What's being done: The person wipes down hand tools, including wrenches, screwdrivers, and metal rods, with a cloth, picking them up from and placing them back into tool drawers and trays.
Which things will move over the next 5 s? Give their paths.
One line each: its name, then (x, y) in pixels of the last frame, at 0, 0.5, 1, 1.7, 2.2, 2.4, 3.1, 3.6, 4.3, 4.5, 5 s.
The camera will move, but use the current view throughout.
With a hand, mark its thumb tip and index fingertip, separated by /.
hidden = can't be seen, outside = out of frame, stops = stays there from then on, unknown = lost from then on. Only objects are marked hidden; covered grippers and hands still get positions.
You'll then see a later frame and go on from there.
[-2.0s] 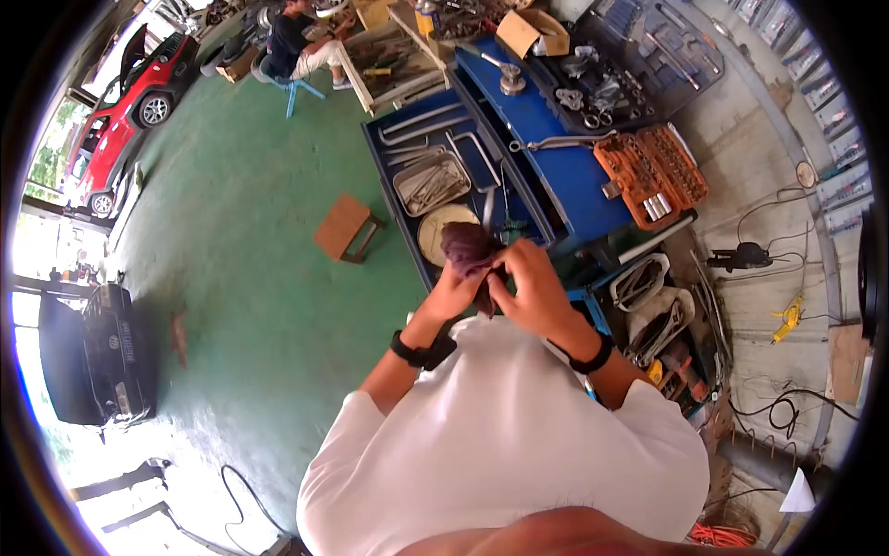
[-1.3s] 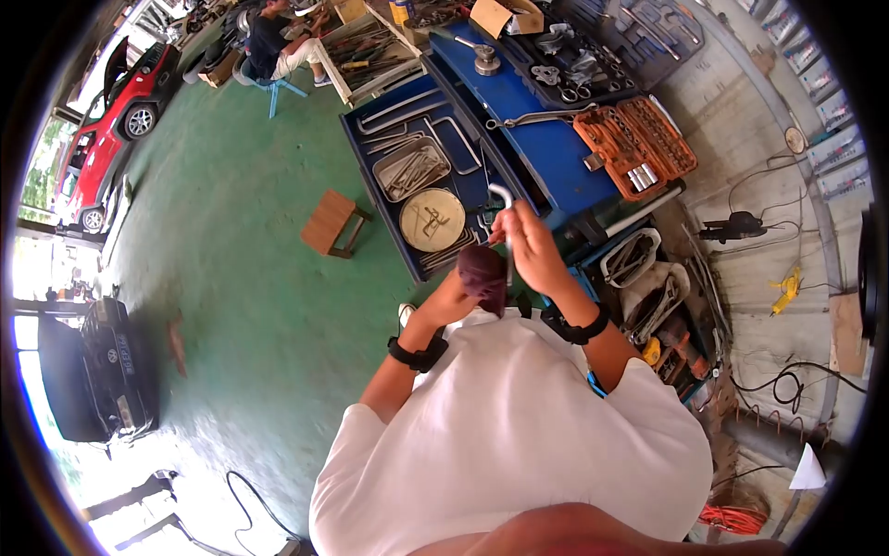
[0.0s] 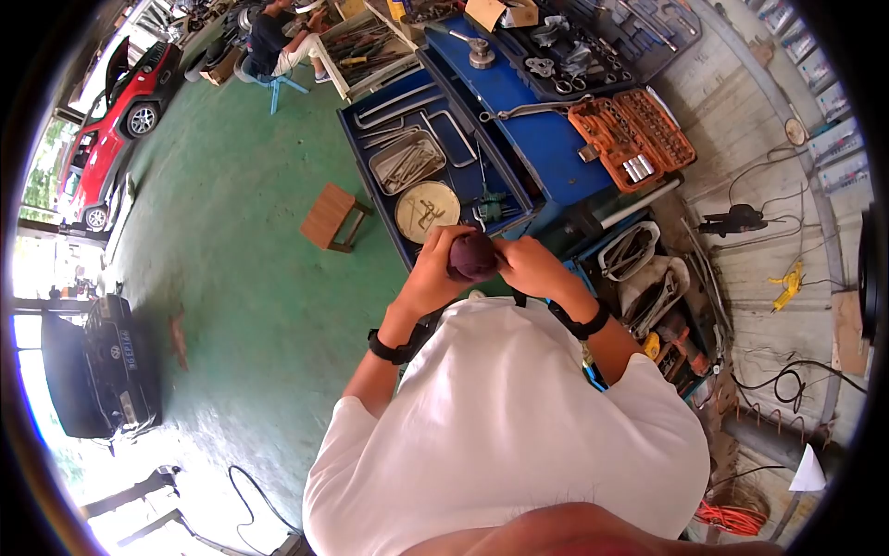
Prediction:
maroon cloth: (472, 256) (463, 289) (410, 277) (462, 267) (402, 214) (367, 207) (265, 188) (259, 247) (284, 226) (297, 218) (311, 223)
silver L-shaped hex key: (500, 260) (479, 272) (497, 253) (484, 246) (446, 205) (407, 202) (336, 167) (291, 219) (315, 195) (300, 172) (303, 193)
left hand: (481, 271)/(468, 228) (468, 306)/(466, 273) (431, 286)/(390, 260) (473, 279)/(472, 239) (414, 211)/(394, 188) (376, 210)/(358, 191) (231, 182)/(242, 171) (266, 225)/(281, 235) (275, 199)/(288, 208) (267, 192)/(282, 195) (282, 204)/(292, 208)
right hand: (492, 257)/(496, 256) (486, 270)/(496, 277) (520, 237)/(518, 274) (495, 247)/(530, 256) (474, 198)/(465, 171) (417, 213)/(414, 185) (328, 204)/(335, 174) (305, 221)/(293, 203) (347, 206)/(369, 149) (320, 234)/(343, 205) (304, 223)/(317, 213)

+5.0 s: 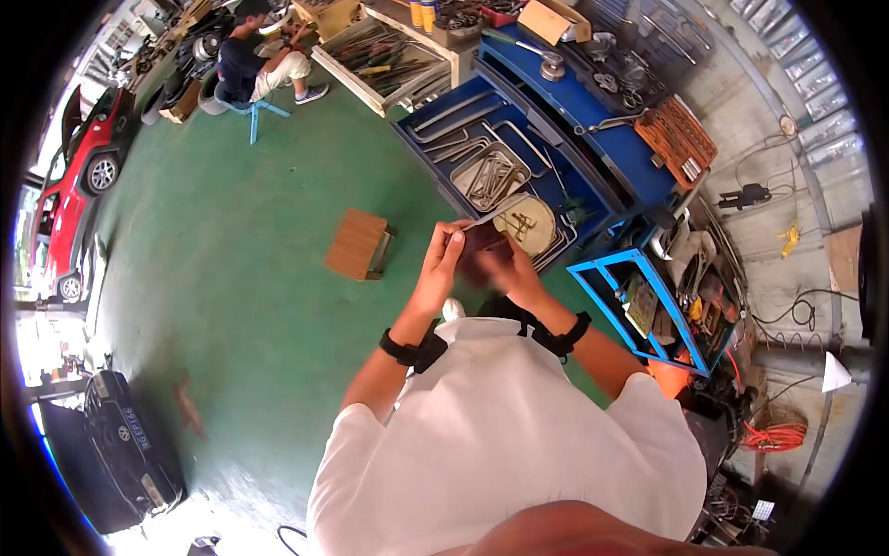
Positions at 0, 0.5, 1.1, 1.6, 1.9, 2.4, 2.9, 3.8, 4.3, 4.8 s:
maroon cloth: (483, 252) (514, 227) (516, 263) (483, 278) (475, 283) (483, 265) (510, 249) (498, 269) (477, 229) (489, 206)
silver L-shaped hex key: (488, 218) (469, 267) (511, 306) (471, 308) (423, 299) (462, 293) (420, 255) (506, 203) (482, 167) (496, 150)
left hand: (458, 233)/(465, 237) (448, 252)/(448, 266) (522, 292)/(493, 266) (477, 310)/(462, 299) (445, 279)/(422, 288) (476, 290)/(470, 305) (409, 271)/(409, 290) (486, 249)/(488, 239) (458, 213)/(460, 208) (468, 193)/(474, 191)
right hand: (482, 253)/(481, 240) (515, 236)/(528, 208) (516, 295)/(484, 237) (482, 311)/(458, 258) (473, 301)/(455, 270) (493, 283)/(470, 259) (508, 262)/(499, 233) (491, 228)/(507, 230) (469, 201)/(481, 207) (490, 183)/(499, 191)

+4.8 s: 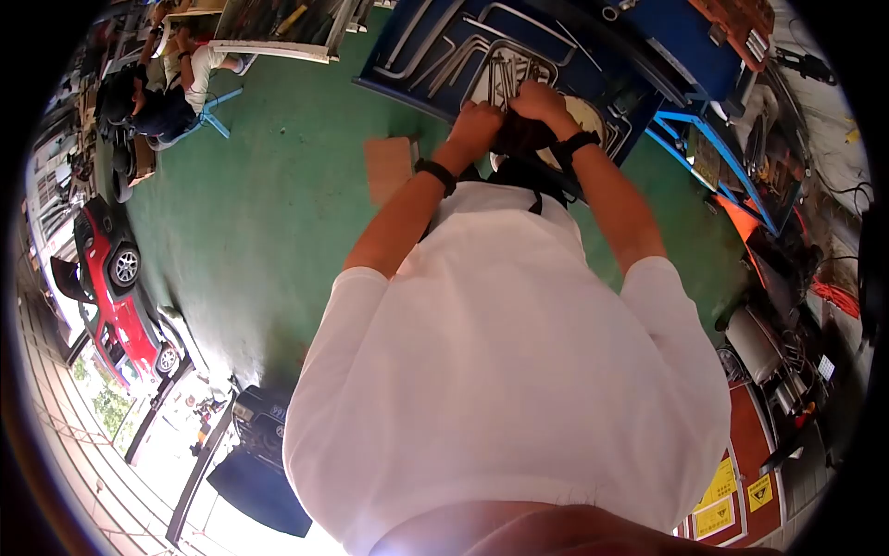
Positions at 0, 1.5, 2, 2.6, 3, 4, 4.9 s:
maroon cloth: (521, 133) (334, 52) (362, 68) (396, 95) (385, 86) (409, 70) (520, 135)
silver L-shaped hex key: (507, 81) (408, 58) (420, 45) stops
left hand: (490, 128)/(496, 123) (332, 65)/(327, 40) (366, 91)/(375, 65) (385, 107)/(399, 83) (380, 98)/(388, 71) (421, 95)/(393, 50) (375, 90)/(366, 51)
right hand: (511, 103)/(525, 104) (426, 72)/(432, 62) (521, 32)/(533, 25) (525, 53)/(533, 53) (550, 103)/(558, 89) (396, 62)/(395, 54) (510, 147)/(519, 122)

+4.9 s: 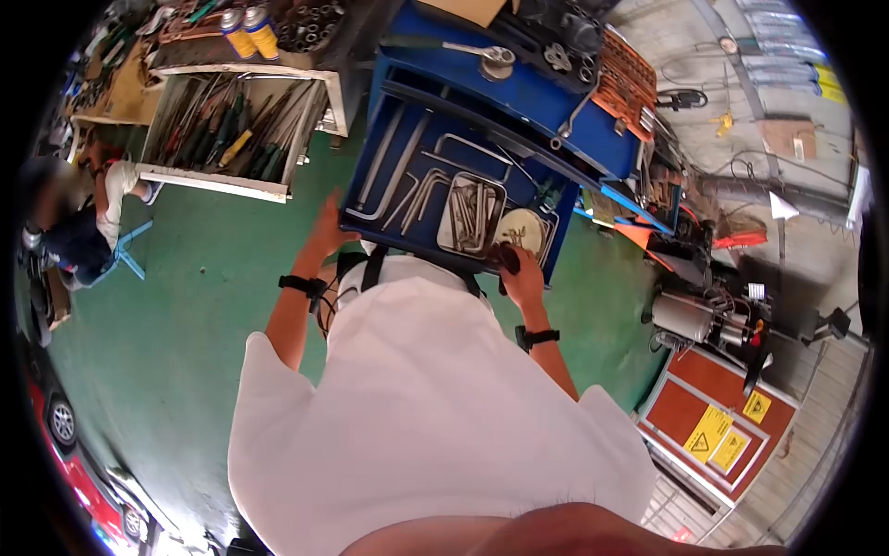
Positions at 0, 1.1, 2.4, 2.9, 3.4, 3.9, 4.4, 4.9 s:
maroon cloth: (506, 259) (497, 198) (308, 122) (258, 168) (171, 174) (222, 224) (195, 225) (220, 207)
blue tool drawer: (463, 195) (464, 149) hidden hidden hidden hidden hidden hidden
long yellow-handled screwdriver: (242, 140) (242, 140) (242, 140) (242, 140) (237, 146) (240, 144) (229, 161) (226, 194)
left hand: (359, 234)/(342, 193) (399, 155)/(395, 138) (317, 131)/(297, 110) (263, 180)/(246, 162) (184, 176)/(165, 166) (226, 231)/(217, 221) (188, 224)/(195, 219) (205, 205)/(223, 182)
right hand: (499, 270)/(503, 249) (495, 187)/(507, 179) (349, 92)/(343, 93) (286, 133)/(289, 130) (238, 154)/(231, 143) (236, 157)/(227, 149) (224, 173)/(214, 163) (236, 201)/(218, 187)

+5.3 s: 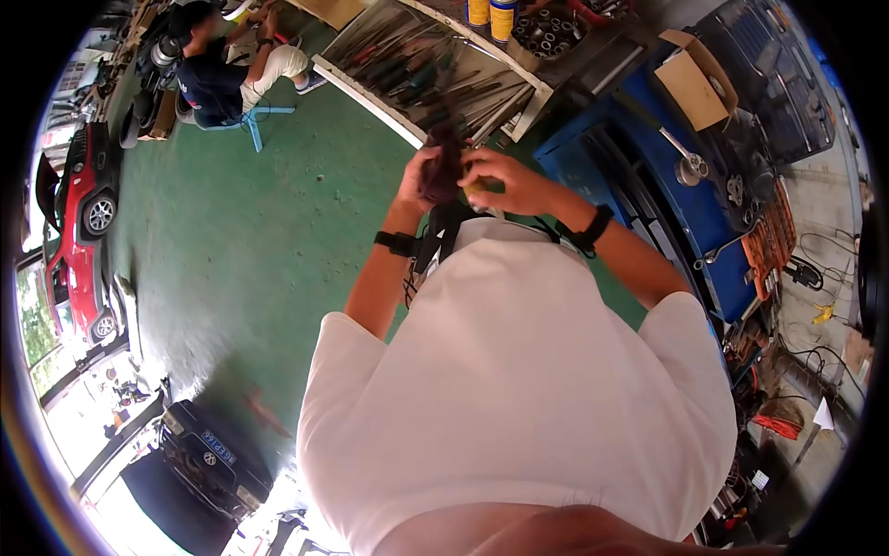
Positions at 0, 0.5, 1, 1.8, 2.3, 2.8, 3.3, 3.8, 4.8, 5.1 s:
maroon cloth: (443, 164) (499, 178) (508, 166) (476, 132) (414, 132) (239, 233) (403, 121) (459, 99) (349, 69) (377, 93)
long yellow-handled screwdriver: (467, 178) (471, 127) (473, 165) (482, 141) (505, 132) (653, 134) (532, 119) (491, 115) (431, 84) (422, 94)
left hand: (432, 146)/(452, 137) (504, 189)/(495, 157) (497, 184)/(516, 150) (462, 135)/(475, 111) (399, 142)/(407, 119) (246, 239)/(235, 229) (406, 137)/(410, 97) (446, 109)/(478, 78) (350, 89)/(343, 44) (372, 104)/(375, 58)
right hand: (476, 199)/(465, 182) (514, 184)/(518, 173) (524, 186)/(534, 173) (533, 131)/(529, 126) (582, 127)/(579, 125) (713, 155)/(715, 152) (601, 148)/(597, 125) (526, 138)/(519, 112) (471, 85)/(454, 63) (431, 93)/(427, 75)

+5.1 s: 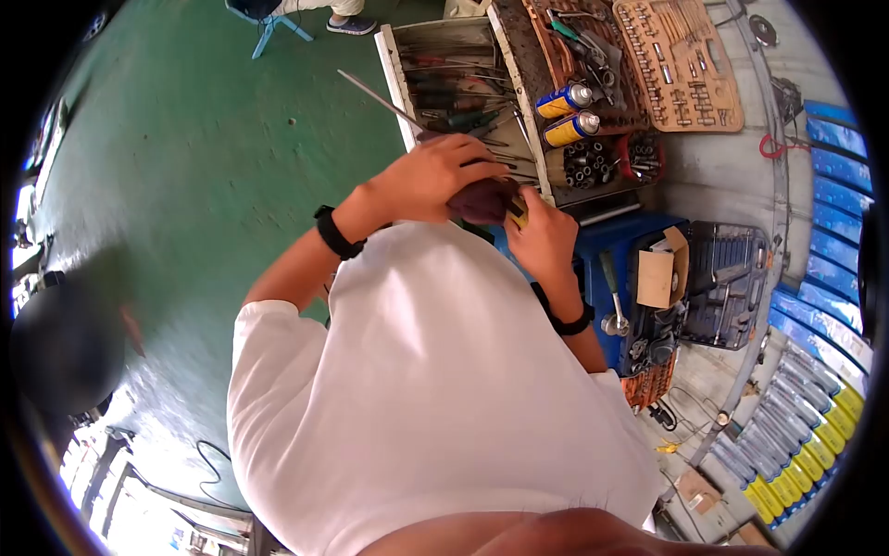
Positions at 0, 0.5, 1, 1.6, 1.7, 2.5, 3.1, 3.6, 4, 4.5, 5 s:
maroon cloth: (479, 195) (359, 169) (200, 163) (443, 224) (444, 229) (325, 203) (528, 280) (504, 291) (535, 316) (535, 318) (529, 331)
long yellow-handled screwdriver: (493, 196) (452, 202) (525, 194) (441, 213) (442, 221) (565, 253) (528, 267) (550, 283) (587, 335) (594, 350) (590, 363)
left hand: (464, 195)/(504, 168) (348, 163)/(356, 144) (211, 165)/(200, 148) (424, 230)/(445, 208) (425, 233)/(441, 214) (323, 200)/(334, 180) (532, 280)/(547, 265) (508, 311)/(513, 294) (527, 347)/(546, 317) (540, 330)/(578, 307) (542, 340)/(568, 322)
right hand: (508, 212)/(516, 196) (490, 232)/(496, 213) (560, 243)/(565, 223) (479, 229)/(477, 215) (482, 237)/(479, 225) (575, 306)/(595, 291) (522, 316)/(546, 291) (576, 316)/(579, 288) (642, 349)/(623, 338) (638, 388)/(625, 367) (645, 404)/(630, 384)

